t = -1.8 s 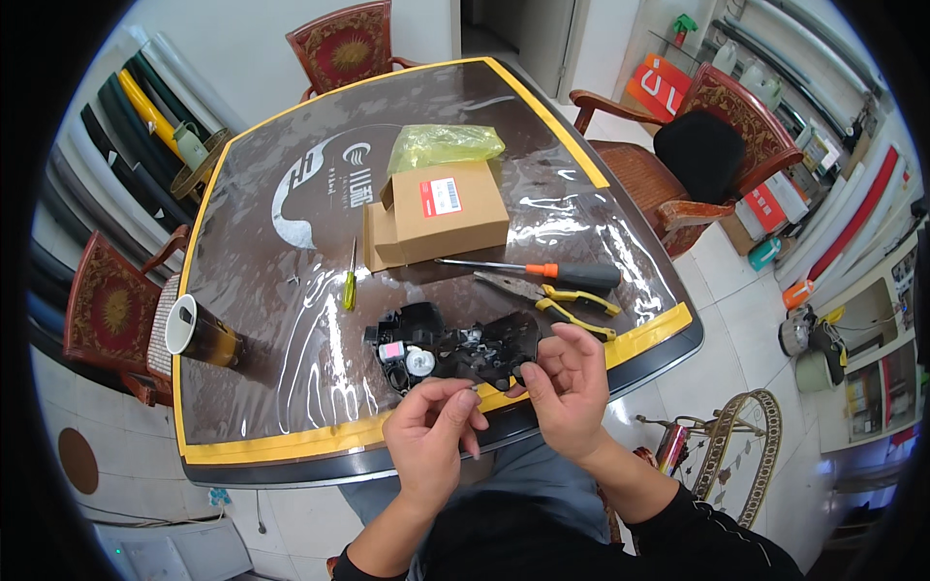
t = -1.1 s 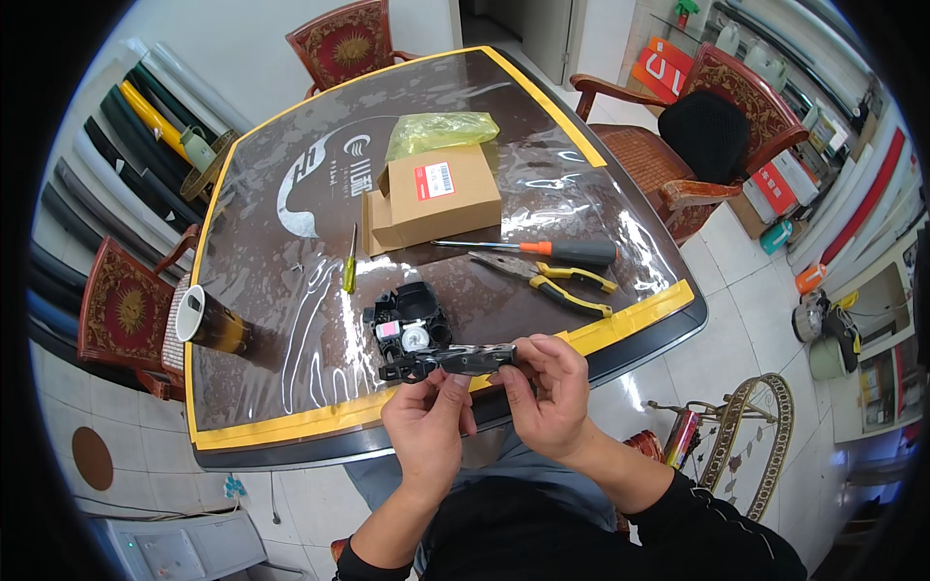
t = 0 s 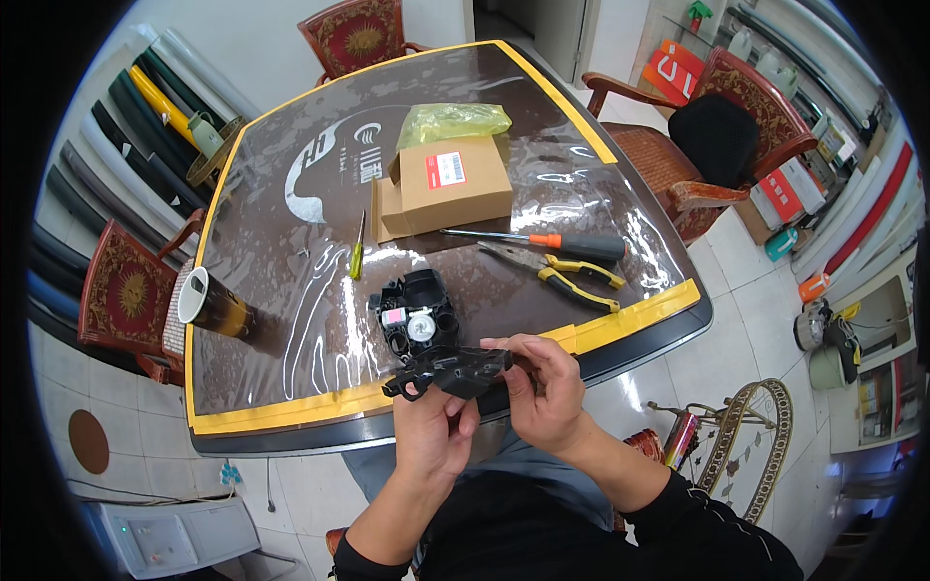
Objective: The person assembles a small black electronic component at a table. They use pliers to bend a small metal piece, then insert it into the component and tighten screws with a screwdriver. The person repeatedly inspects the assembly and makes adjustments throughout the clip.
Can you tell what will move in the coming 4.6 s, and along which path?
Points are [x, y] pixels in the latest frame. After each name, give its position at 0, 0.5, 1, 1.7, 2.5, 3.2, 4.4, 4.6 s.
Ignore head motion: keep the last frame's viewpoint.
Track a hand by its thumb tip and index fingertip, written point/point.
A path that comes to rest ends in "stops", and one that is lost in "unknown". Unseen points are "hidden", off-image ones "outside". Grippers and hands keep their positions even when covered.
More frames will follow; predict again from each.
flat black latch mechanism plate: [450, 372] [446, 375] [471, 340] [468, 320] [467, 317] [468, 319] [459, 316] [458, 313]
left hand: [449, 365]/[451, 373] [456, 368]/[463, 372] [461, 367]/[463, 364] [474, 359]/[472, 349] [479, 352]/[475, 344] [472, 357]/[464, 348] [452, 358]/[447, 356] [452, 356]/[447, 355]
right hand: [503, 366]/[520, 338] [501, 369]/[511, 345] [512, 346]/[535, 310] [513, 334]/[532, 298] [510, 334]/[528, 298] [503, 338]/[509, 310] [476, 363]/[471, 346] [468, 360]/[467, 351]

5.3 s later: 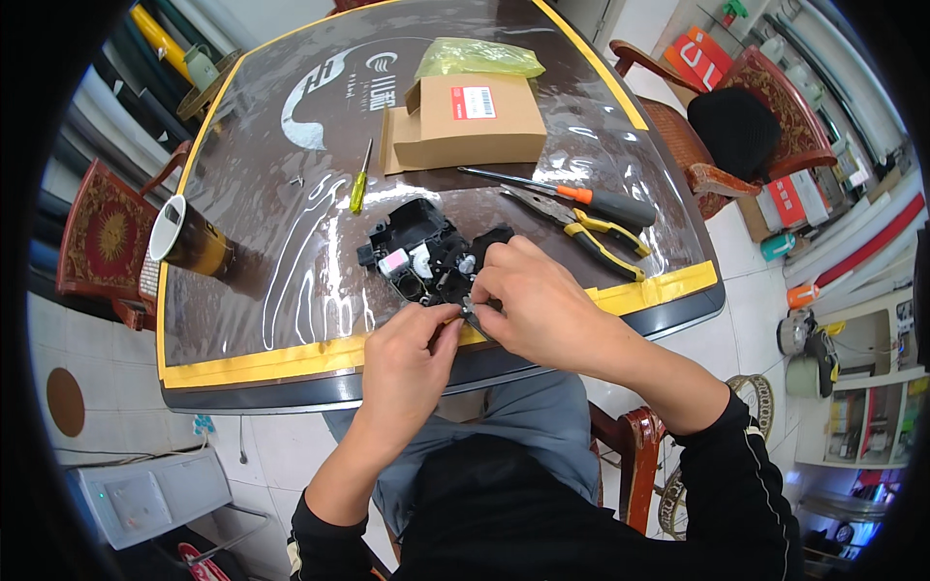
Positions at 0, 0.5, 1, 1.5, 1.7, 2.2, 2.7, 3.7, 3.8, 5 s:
flat black latch mechanism plate: [465, 270] [472, 269] [469, 265] [472, 261] [471, 261] [465, 259] [461, 259] [504, 319] [504, 321] [493, 310]
left hand: [453, 324]/[453, 308] [458, 315]/[459, 302] [454, 312]/[456, 296] [466, 313]/[463, 308] [456, 313]/[458, 306] [455, 304]/[454, 300] [453, 301]/[452, 299] [495, 380]/[476, 333] [495, 380]/[476, 333] [495, 370]/[469, 329]
right hand: [483, 308]/[487, 303] [488, 307]/[492, 300] [487, 307]/[491, 302] [488, 307]/[492, 301] [485, 310]/[491, 303] [474, 306]/[476, 299] [473, 303]/[468, 292] [505, 359]/[506, 347] [505, 359]/[505, 347] [497, 350]/[495, 343]

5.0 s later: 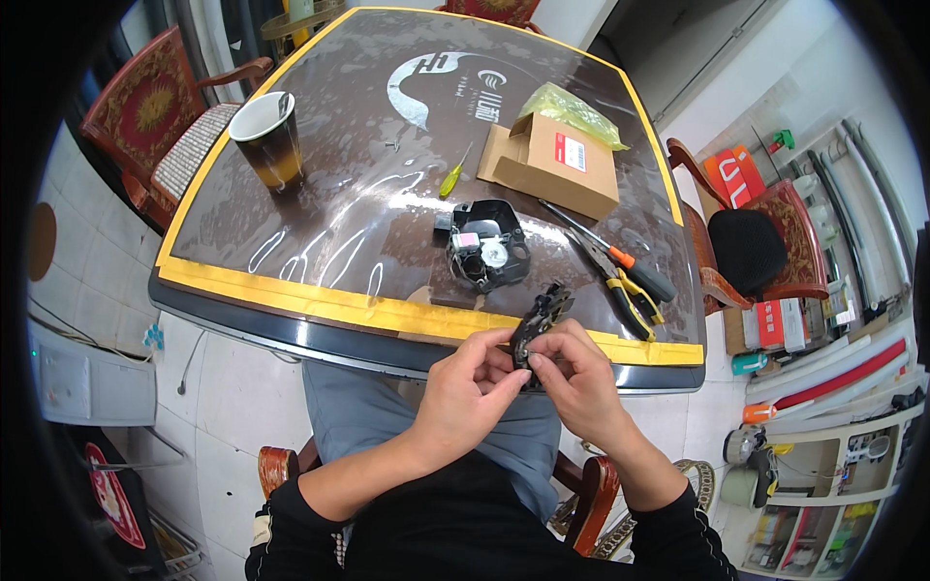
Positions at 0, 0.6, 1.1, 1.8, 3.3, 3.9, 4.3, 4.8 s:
flat black latch mechanism plate: [538, 324] [521, 312] [512, 311] [503, 310] [516, 317] [519, 335] stops
left hand: [521, 376]/[509, 334] [496, 353]/[496, 339] [487, 351]/[485, 344] [470, 338]/[465, 346] [481, 362]/[481, 351] [476, 367]/[489, 339] [482, 363]/[460, 314] [500, 372]/[473, 322]
right hand: [530, 359]/[530, 352] [521, 355]/[516, 341] [509, 356]/[510, 338] [492, 353]/[498, 338] [508, 345]/[508, 336] [547, 357]/[562, 322] [515, 383]/[553, 324] [542, 384]/[555, 358]

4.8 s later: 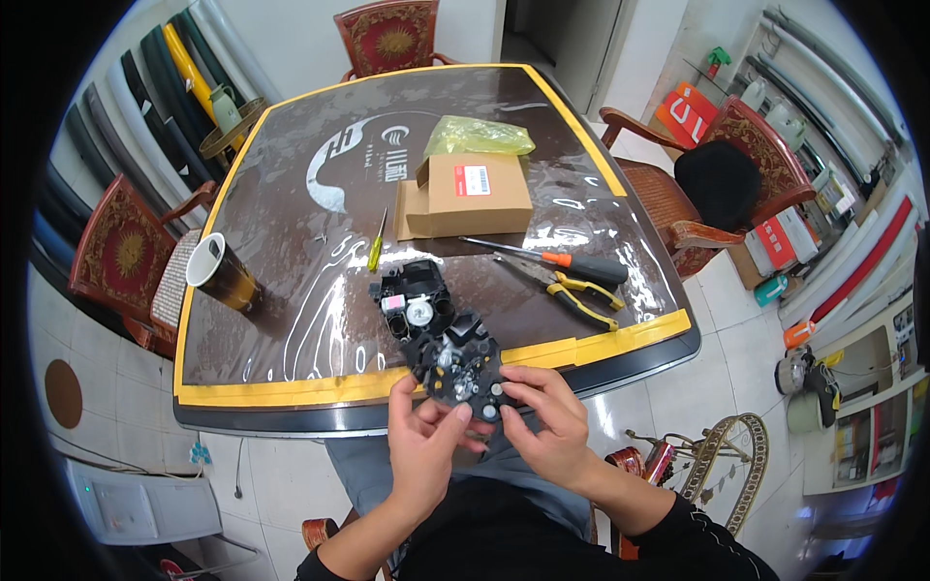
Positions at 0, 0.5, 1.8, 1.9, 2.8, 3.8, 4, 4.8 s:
flat black latch mechanism plate: [462, 372] [428, 490] [435, 497] [443, 502] [458, 483] [470, 476] [485, 480] [483, 491]
small yellow screwdriver: [376, 247] [376, 247] hidden hidden hidden [507, 433] [506, 434] [501, 440]
left hand: [461, 410]/[429, 372] [349, 422]/[419, 410] [415, 465]/[431, 444] [426, 469]/[444, 449] [433, 450]/[448, 433] [422, 458]/[445, 416] [440, 475]/[455, 423] [458, 511]/[463, 451]
right hand: [504, 410]/[504, 384] [471, 472]/[440, 460] [471, 482]/[493, 483] [479, 488]/[503, 489] [505, 491]/[484, 427] [510, 469]/[474, 433] [516, 464]/[470, 433] [508, 475]/[468, 440]

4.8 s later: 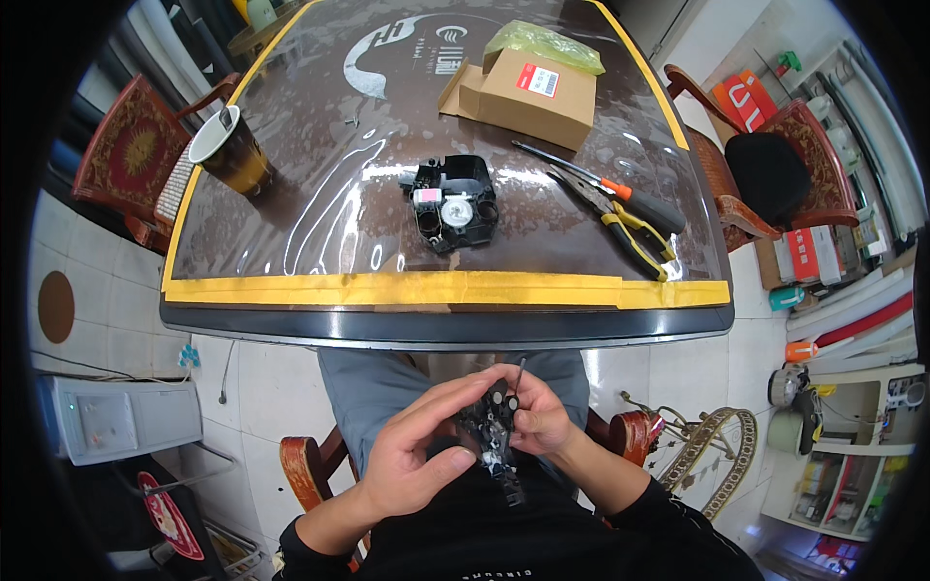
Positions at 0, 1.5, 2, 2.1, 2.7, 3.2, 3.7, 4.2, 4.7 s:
flat black latch mechanism plate: [493, 433] [437, 380] [426, 387] [428, 385] [420, 402] stops
small yellow screwdriver: [519, 376] [521, 376] [511, 370] [513, 363] [499, 398] [500, 400] [502, 394] stops
left hand: [467, 457]/[481, 383] [431, 438]/[390, 361] [423, 447]/[382, 342] [423, 439]/[380, 344] [363, 452]/[343, 341] [368, 462]/[348, 343] [386, 469]/[352, 342] [366, 453]/[361, 342] [399, 476]/[363, 348]
right hand: [521, 419]/[481, 370] [480, 398]/[482, 343] [475, 396]/[466, 350] [477, 393]/[466, 350] [458, 432]/[451, 365] [453, 437]/[450, 366] [461, 435]/[453, 366] stops

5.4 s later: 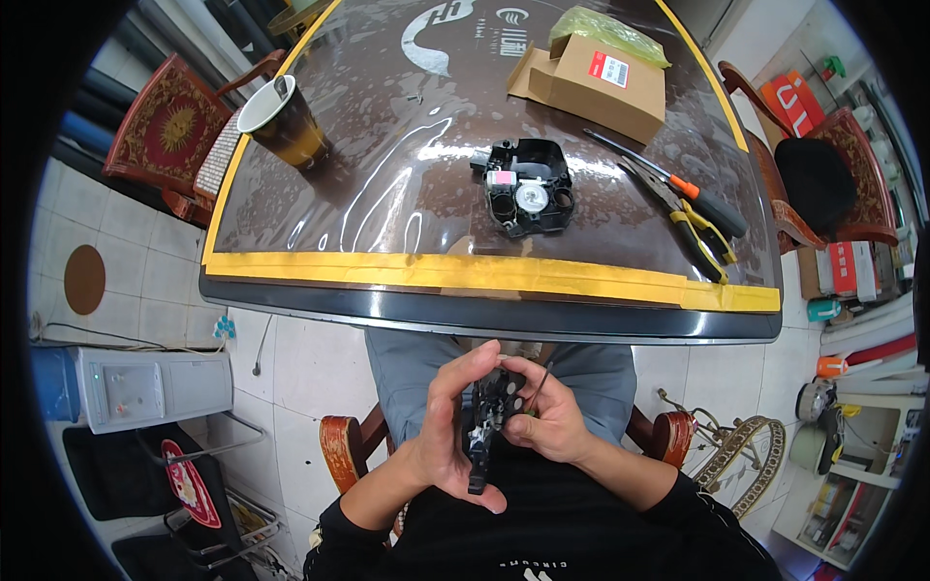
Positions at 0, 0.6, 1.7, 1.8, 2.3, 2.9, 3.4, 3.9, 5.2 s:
flat black latch mechanism plate: [487, 418] [461, 427] [371, 426] [370, 429] [416, 397] [459, 423] [460, 435] [455, 443] [464, 430]
small yellow screwdriver: [539, 386] hidden [624, 231] stops
yellow and black needle-nose pliers: [684, 216] [684, 216] [683, 214] [684, 212] [624, 376] [542, 398] [540, 404] [534, 417] [533, 406]
left hand: [505, 518]/[436, 390] [458, 532]/[375, 416] [357, 537]/[335, 324] [356, 542]/[334, 327] [336, 418]/[427, 267] [412, 484]/[486, 305] [412, 517]/[484, 312] [386, 535]/[477, 318] [400, 513]/[480, 320]
right hand: [511, 427]/[494, 357] [475, 437]/[472, 372] [701, 249]/[707, 209] [705, 247]/[706, 212] [644, 409]/[638, 382] [599, 390]/[592, 375] [595, 397]/[575, 375] [588, 409]/[577, 394] [567, 396]/[568, 376]

